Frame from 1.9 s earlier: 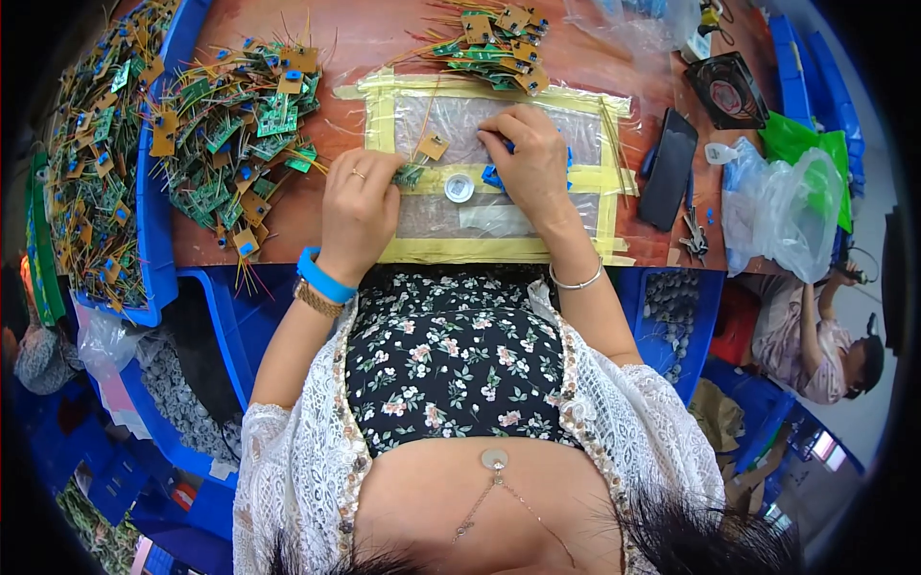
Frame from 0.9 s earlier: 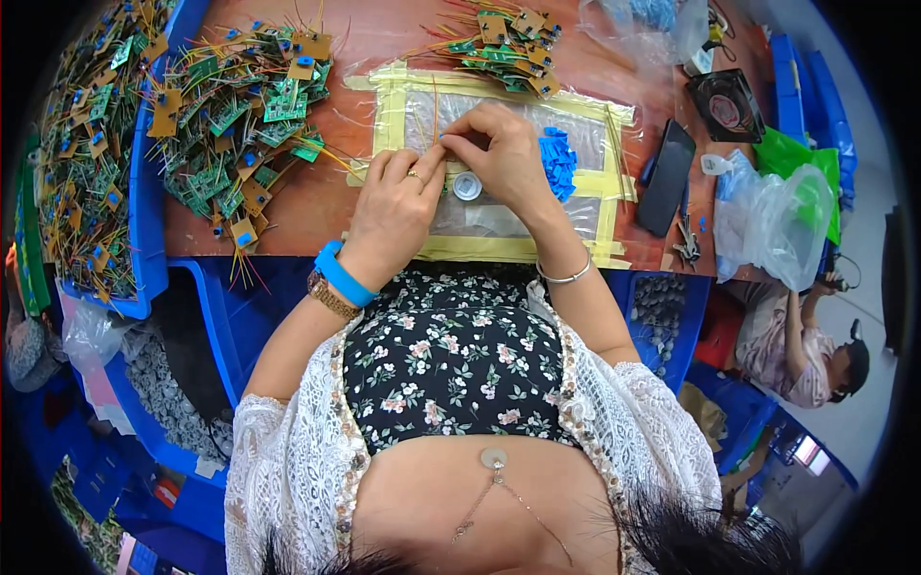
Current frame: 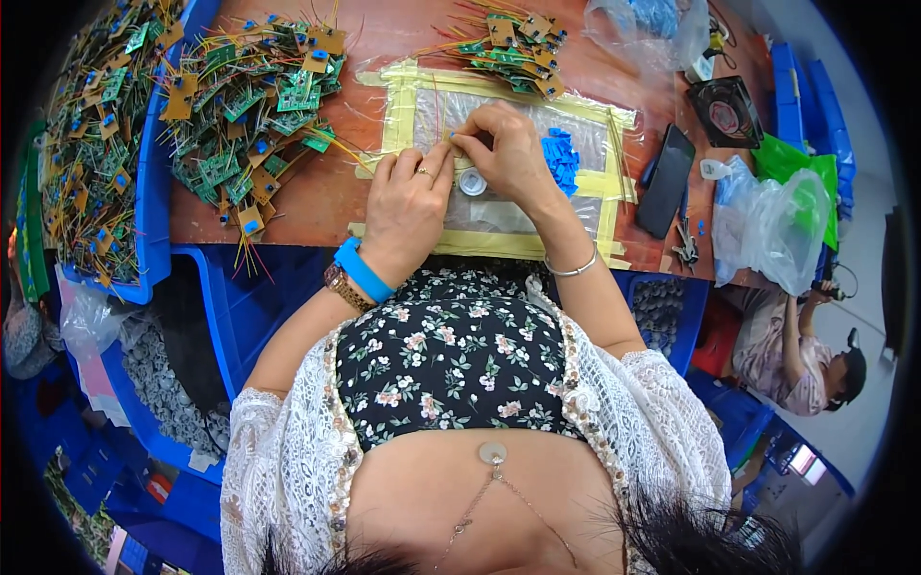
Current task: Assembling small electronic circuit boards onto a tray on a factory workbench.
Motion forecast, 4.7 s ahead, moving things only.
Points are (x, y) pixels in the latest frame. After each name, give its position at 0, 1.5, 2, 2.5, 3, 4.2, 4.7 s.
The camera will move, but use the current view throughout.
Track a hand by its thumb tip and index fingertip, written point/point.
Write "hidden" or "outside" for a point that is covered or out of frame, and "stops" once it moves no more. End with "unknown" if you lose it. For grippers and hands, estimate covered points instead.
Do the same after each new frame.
wired brown and green circuit board 2: hidden hidden hidden (467, 25) (421, 155) (440, 149) (441, 148)
left hand: (435, 186)/(448, 153) (493, 40)/(497, 22) (468, 66)/(468, 60) (439, 26)/(459, 11) (427, 126)/(436, 125) (445, 192)/(449, 160) (450, 196)/(446, 158)
right hand: (460, 136)/(471, 134) (531, 135)/(531, 125) (522, 129)/(526, 117) (516, 129)/(516, 123) (521, 129)/(523, 125) (474, 135)/(476, 128) (476, 140)/(474, 132)

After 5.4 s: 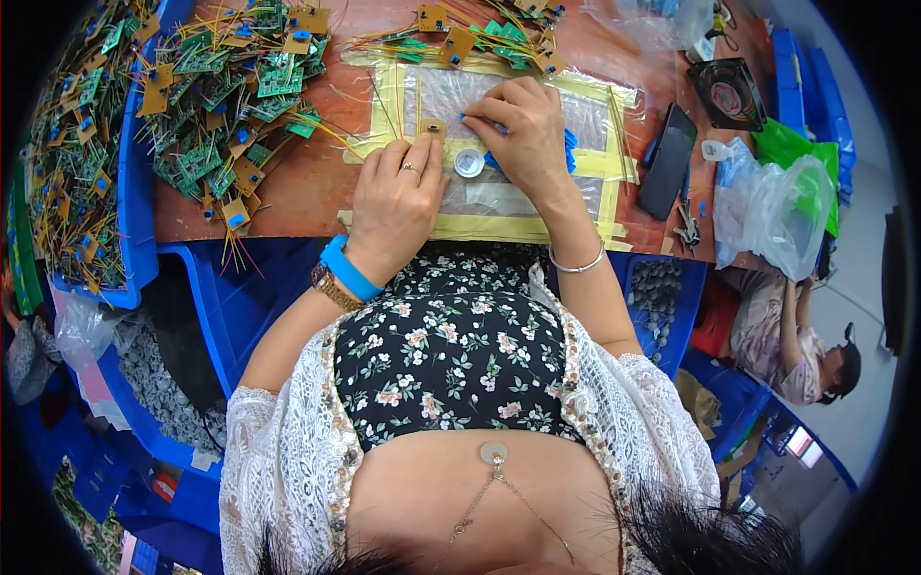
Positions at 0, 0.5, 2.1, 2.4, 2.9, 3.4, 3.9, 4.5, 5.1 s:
wired brown and green circuit board 3: (458, 46) (458, 46) (458, 46) (458, 46) (421, 99) (401, 118) (443, 131) (440, 127) hidden
small blue plastic cap 2: (463, 116) (431, 125) hidden hidden hidden hidden hidden hidden hidden
small blue plastic cap 3: hidden hidden hidden (514, 101) (480, 124) (473, 126) hidden hidden hidden
left hand: (444, 181)/(439, 141) (442, 178)/(438, 144) (247, 63)/(237, 31) (445, 62)/(439, 37) (404, 113)/(426, 77) (407, 149)/(397, 100) (417, 157)/(425, 110) (430, 170)/(436, 135) (462, 175)/(454, 153)
right hand: (470, 121)/(475, 110) (442, 127)/(450, 120) (534, 119)/(534, 107) (515, 107)/(519, 98) (497, 123)/(487, 113) (478, 129)/(483, 124) (473, 127)/(483, 126) (450, 117)/(457, 112) (466, 112)/(479, 112)

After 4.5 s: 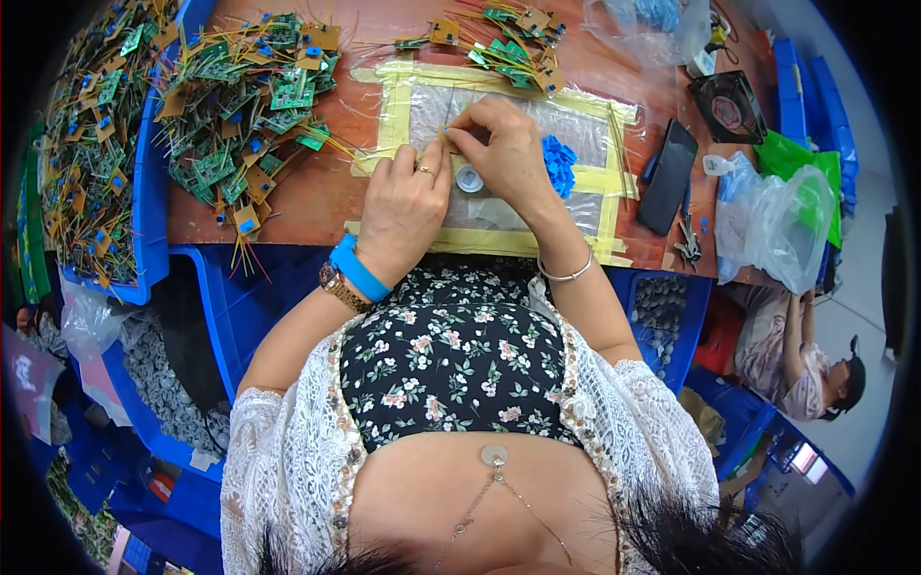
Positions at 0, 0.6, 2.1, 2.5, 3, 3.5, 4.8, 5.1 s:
wired brown and green circuit board 4: (443, 32) (443, 32) (443, 32) (443, 32) (435, 86) (428, 140) hidden hidden
left hand: (435, 184)/(441, 150) (465, 189)/(458, 168) (453, 143)/(446, 80) (427, 112)/(425, 62) (434, 39)/(442, 29) (403, 138)/(432, 121) (449, 179)/(451, 163) (458, 174)/(457, 162)
right hand: (454, 133)/(462, 128) (470, 128)/(483, 128) (406, 178)/(423, 173) (429, 185)/(445, 176) (515, 133)/(520, 127) (494, 131)/(503, 129) (455, 123)/(463, 119) (462, 124)/(470, 120)

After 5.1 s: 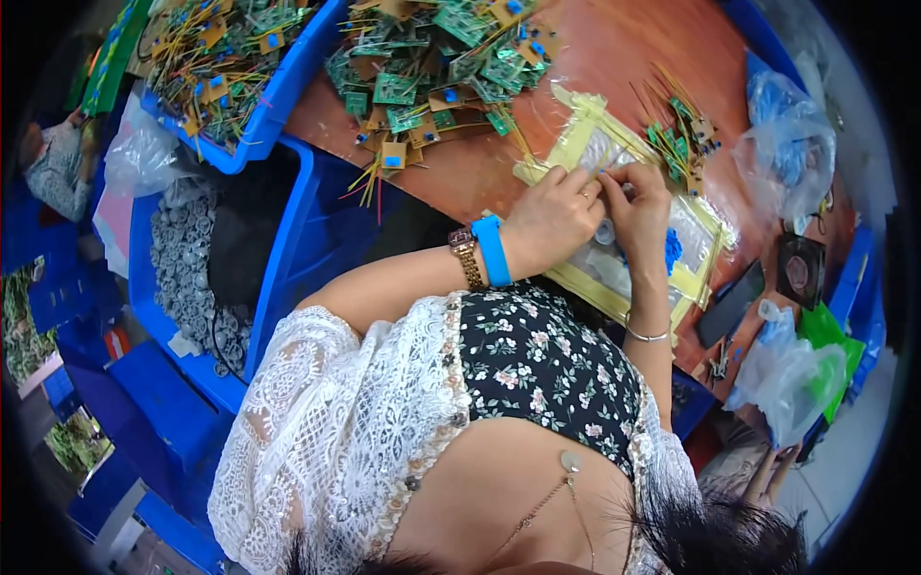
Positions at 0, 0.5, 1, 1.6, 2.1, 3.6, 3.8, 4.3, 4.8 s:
wired brown and green circuit board 4: hidden (586, 176) (496, 87) stops
wired brown and green circuit board 5: hidden hidden hidden (672, 152) (651, 129) (567, 201) (566, 198) (581, 159) (575, 172)
left hand: (587, 217)/(590, 206) (573, 214)/(586, 198) (512, 45)/(554, 13) (665, 144)/(683, 139) (659, 136)/(672, 120) (554, 198)/(583, 186) (568, 202)/(592, 178) (564, 194)/(596, 173) (568, 212)/(590, 187)
right hand: (604, 176)/(612, 175) (606, 177)/(613, 173) (639, 207)/(648, 199) (639, 199)/(644, 198) (638, 199)/(644, 195) (629, 197)/(635, 188) (629, 201)/(636, 189) (621, 191)/(630, 195) (593, 166)/(601, 166)

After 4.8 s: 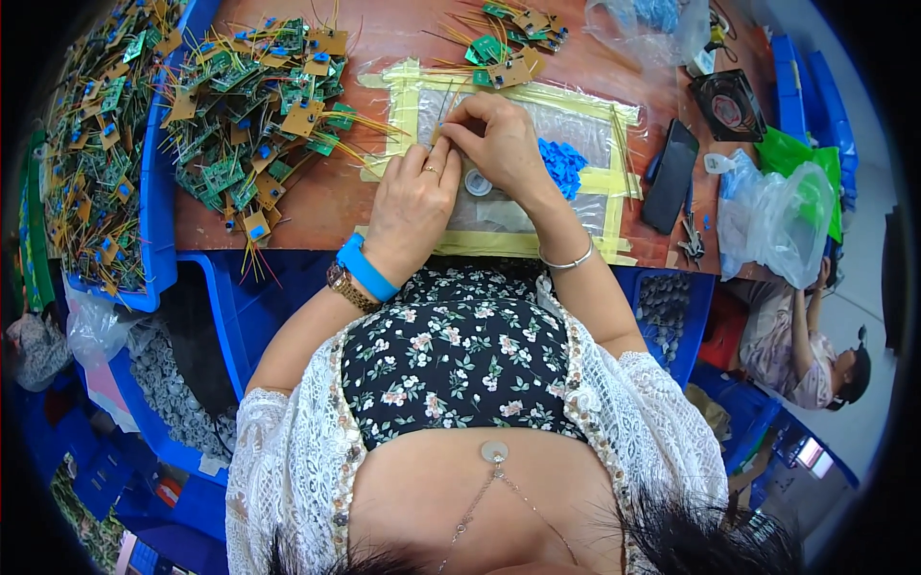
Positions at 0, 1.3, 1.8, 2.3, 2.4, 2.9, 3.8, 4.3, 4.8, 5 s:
wired brown and green circuit board 5: (437, 141) hidden (338, 38) stops
wired brown and green circuit board 6: hidden hidden (484, 52) (461, 124) (448, 134) (454, 131) (450, 132) (446, 139) (448, 138) (453, 134)
small blue plastic cap 6: hidden hidden hidden (511, 140) (500, 137) (494, 136) (471, 135) (465, 132) (459, 130) (456, 129)
left hand: (445, 183)/(453, 148) (386, 63)/(390, 19) (490, 71)/(486, 44) (439, 158)/(450, 124) (442, 156)/(449, 122) (444, 168)/(456, 132) (451, 178)/(460, 141) stops
right hand: (448, 127)/(457, 122) (532, 151)/(533, 132) (520, 148)/(521, 135) (517, 140)/(523, 135) (507, 139)/(514, 133) (504, 143)/(507, 131) (478, 136)/(486, 132) (457, 127)/(468, 126) (463, 123)/(475, 120) (485, 98)/(500, 71)

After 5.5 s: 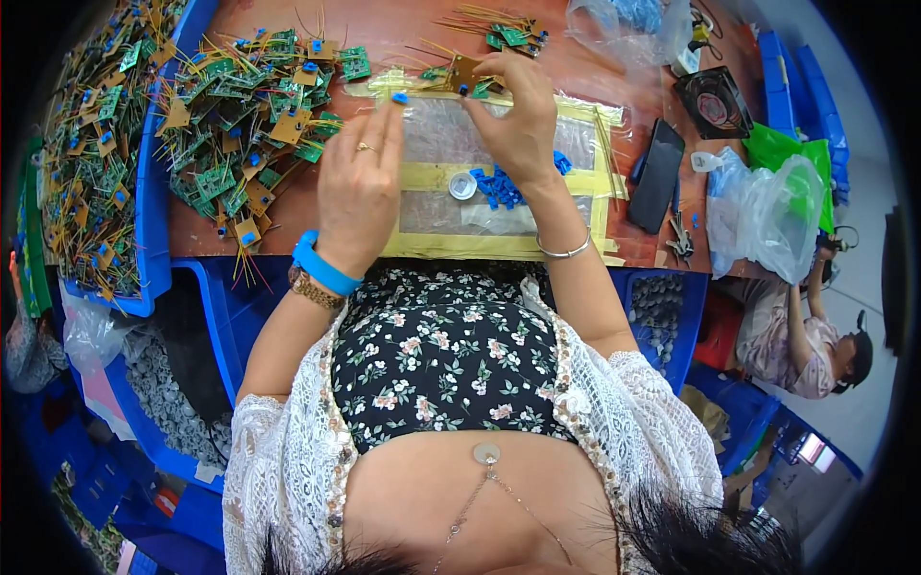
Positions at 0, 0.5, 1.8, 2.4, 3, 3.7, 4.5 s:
wired brown and green circuit board 6: (394, 102) (384, 119) stops
wired brown and green circuit board 7: (462, 75) (427, 168) (422, 135) (424, 137) (427, 126) (423, 115) (427, 147)
small blue plastic cap 6: (400, 98) (390, 116) stops
left hand: (391, 153)/(398, 109) (397, 165)/(415, 115) (427, 177)/(416, 142) (433, 178)/(423, 141) (430, 166)/(427, 127) (416, 151)/(399, 117) (431, 177)/(440, 148)
right hand: (472, 98)/(481, 73) (450, 179)/(429, 166) (478, 146)/(476, 141) (476, 151)/(478, 137) (444, 136)/(434, 111) (445, 113)/(443, 101) (474, 118)/(474, 106)

